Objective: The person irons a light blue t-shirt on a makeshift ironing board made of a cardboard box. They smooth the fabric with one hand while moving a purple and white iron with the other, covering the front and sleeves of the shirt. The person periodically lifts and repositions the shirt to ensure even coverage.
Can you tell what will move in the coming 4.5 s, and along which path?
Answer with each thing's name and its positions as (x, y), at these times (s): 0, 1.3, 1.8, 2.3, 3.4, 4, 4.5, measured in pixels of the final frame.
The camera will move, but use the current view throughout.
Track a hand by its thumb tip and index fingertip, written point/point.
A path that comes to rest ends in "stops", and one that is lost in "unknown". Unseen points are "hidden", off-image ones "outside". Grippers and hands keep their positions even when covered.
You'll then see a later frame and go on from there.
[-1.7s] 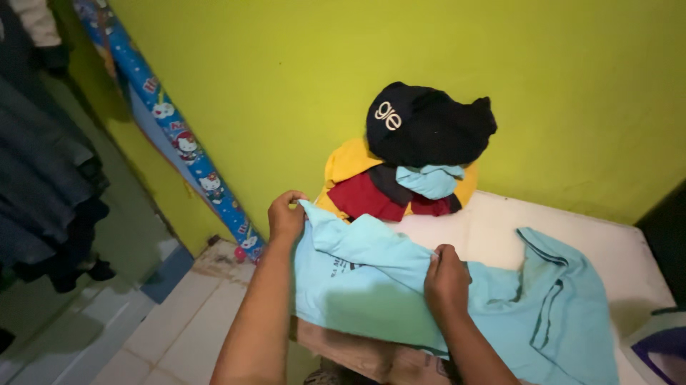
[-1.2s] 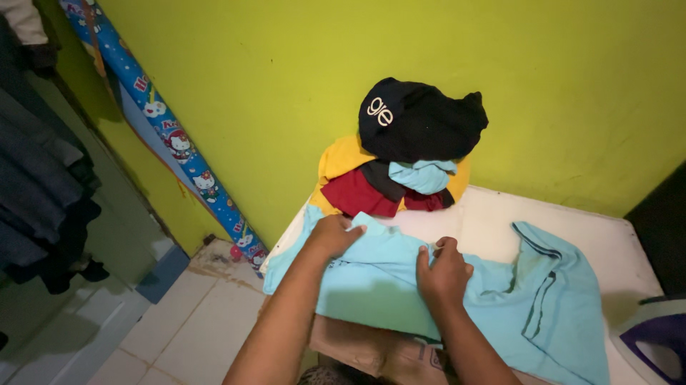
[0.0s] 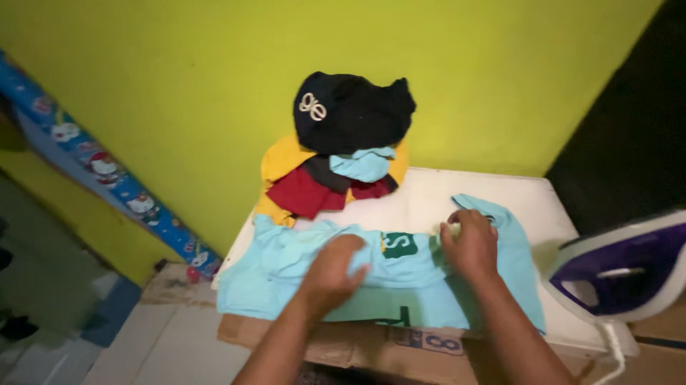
light blue printed t-shirt: (386, 278) (367, 276) (359, 277) (353, 279) (359, 280) (361, 280) (382, 275)
left hand: (368, 266)/(361, 243) (348, 284)/(346, 257) (337, 284)/(335, 258) (320, 273)/(325, 259) (308, 281)/(321, 269) (320, 281)/(329, 268) (287, 251)/(275, 230)
right hand: (443, 228)/(452, 223) (499, 281)/(510, 267) (511, 226)/(528, 208) (486, 204)/(484, 202) (534, 285)/(549, 290) (401, 263)/(412, 243) (426, 265)/(445, 238)

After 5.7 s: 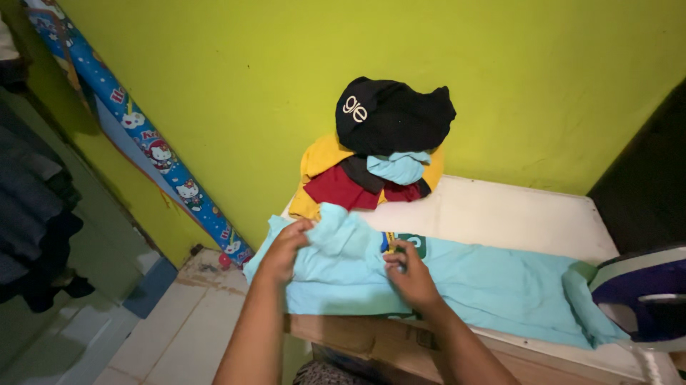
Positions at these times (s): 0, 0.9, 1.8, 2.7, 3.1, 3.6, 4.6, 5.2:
light blue printed t-shirt: (418, 278) (413, 283) (411, 282) (383, 276) (381, 279) (386, 275) stops
purple and white iron: (645, 299) (645, 299) (645, 299) (645, 299) (645, 299) outside (461, 278) (492, 276)
left hand: (308, 241)/(315, 234) (286, 226)/(272, 228) (386, 262)/(369, 238) (337, 259)/(329, 228) (384, 268)/(379, 239) (394, 286)/(385, 250) (370, 269)/(365, 233) (372, 270)/(375, 241)
right hand: (389, 265)/(390, 245) (472, 247)/(475, 248) (456, 262)/(469, 248) (573, 337)/(569, 322) (645, 356)/outside (684, 312)/outside (433, 241)/(454, 242) (570, 249)/(593, 263)

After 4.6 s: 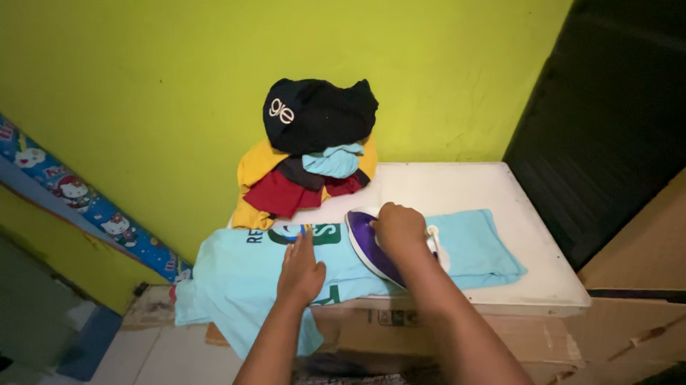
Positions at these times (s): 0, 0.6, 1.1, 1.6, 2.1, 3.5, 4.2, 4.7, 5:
light blue printed t-shirt: (332, 265) (332, 265) (339, 266) (355, 260) stops
purple and white iron: (391, 249) (412, 240) (412, 240) (412, 240) (416, 234) (414, 234) (425, 237) (432, 243) (435, 239)
left hand: (318, 263)/(307, 230) (320, 264)/(318, 236) (319, 266)/(322, 237) (358, 265)/(347, 232) (370, 267)/(345, 229) (378, 278)/(349, 228) (379, 278)/(348, 227) (377, 248)/(353, 222) (389, 265)/(360, 225)
right hand: (369, 224)/(388, 221) (487, 209)/(507, 217) (491, 207)/(498, 213) (481, 182)/(499, 172) (381, 209)/(405, 203) (385, 218)/(413, 219) (396, 225)/(427, 222) (404, 229)/(434, 227) (410, 222)/(439, 226)

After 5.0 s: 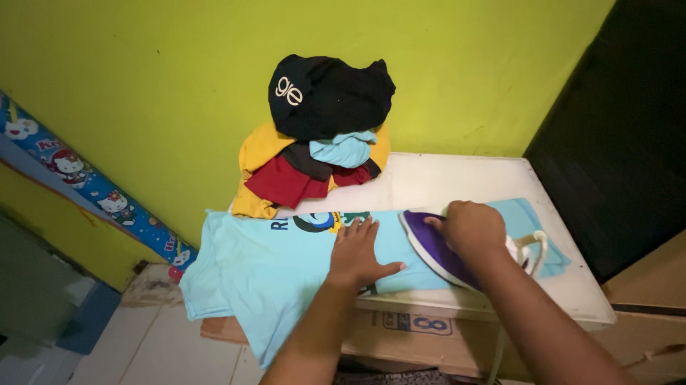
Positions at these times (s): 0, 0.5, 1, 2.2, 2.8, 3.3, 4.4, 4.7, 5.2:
purple and white iron: (459, 248) (472, 248) (425, 241) (452, 253) (459, 238) (482, 238) (516, 228) (514, 232) (528, 254)
left hand: (402, 268)/(372, 222) (405, 278)/(363, 219) (405, 279)/(365, 218) (403, 277)/(374, 225) (403, 275)/(374, 223) (403, 274)/(373, 221) (402, 270)/(372, 219) (401, 269)/(372, 220) (370, 242)/(363, 216)
right hand: (428, 224)/(459, 229) (434, 219)/(467, 226) (391, 213)/(412, 213) (416, 232)/(440, 231) (425, 210)/(447, 212) (447, 213)/(472, 215) (484, 196)/(507, 197) (484, 202)/(507, 203) (484, 223)/(513, 227)

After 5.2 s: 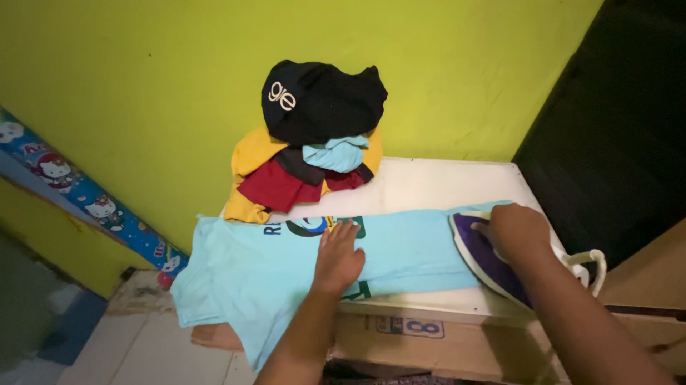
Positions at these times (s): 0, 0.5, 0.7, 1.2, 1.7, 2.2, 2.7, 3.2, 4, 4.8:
purple and white iron: (512, 259) (413, 254) (408, 243) (412, 249) (418, 259) (418, 259) (416, 256) (412, 251) (466, 252) (483, 250)
left hand: (360, 249)/(353, 223) (362, 252)/(354, 224) (362, 253)/(354, 225) (363, 256)/(355, 227) (364, 256)/(357, 226) (362, 256)/(358, 228) (362, 256)/(357, 227) (364, 256)/(357, 227) (364, 255)/(356, 227) (419, 248)/(410, 218)
right hand: (471, 229)/(498, 232) (378, 231)/(398, 227) (377, 219)/(395, 216) (377, 223)/(395, 220) (381, 232)/(403, 230) (382, 233)/(403, 233) (380, 231)/(401, 230) (377, 224)/(397, 223) (431, 222)/(454, 223) (452, 222)/(470, 222)

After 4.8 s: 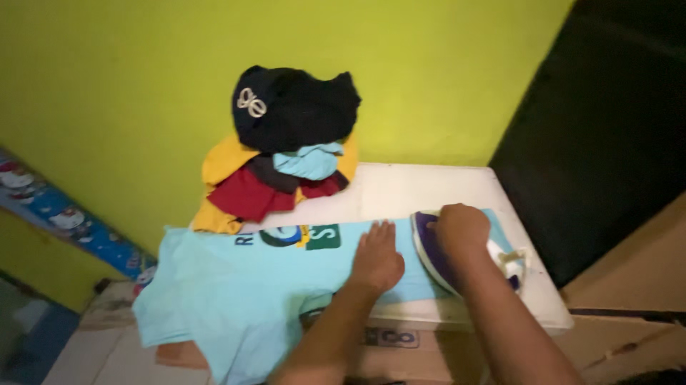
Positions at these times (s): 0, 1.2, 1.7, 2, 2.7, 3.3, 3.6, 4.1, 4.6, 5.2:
light blue printed t-shirt: (327, 272) (327, 272) (327, 272) (327, 272) (327, 272) (327, 272) (322, 271) (436, 270) (433, 271) (399, 261)
purple and white iron: (461, 255) (472, 241) (484, 266) (515, 267) (500, 240) (491, 259) (490, 295) (554, 299) (528, 302) (396, 274)
left hand: (398, 254)/(389, 223) (413, 263)/(404, 233) (414, 261)/(404, 232) (414, 260)/(404, 231) (413, 261)/(401, 232) (427, 261)/(401, 225) (410, 241)/(397, 223) (536, 242)/(533, 217) (365, 278)/(341, 265) (301, 277)/(277, 237)
right hand: (430, 227)/(448, 226) (444, 211)/(462, 210) (450, 237)/(473, 240) (479, 233)/(505, 239) (468, 207)/(487, 208) (466, 228)/(490, 237) (493, 286)/(519, 289) (572, 307)/(580, 313) (541, 297)/(565, 297) (360, 248)/(392, 236)

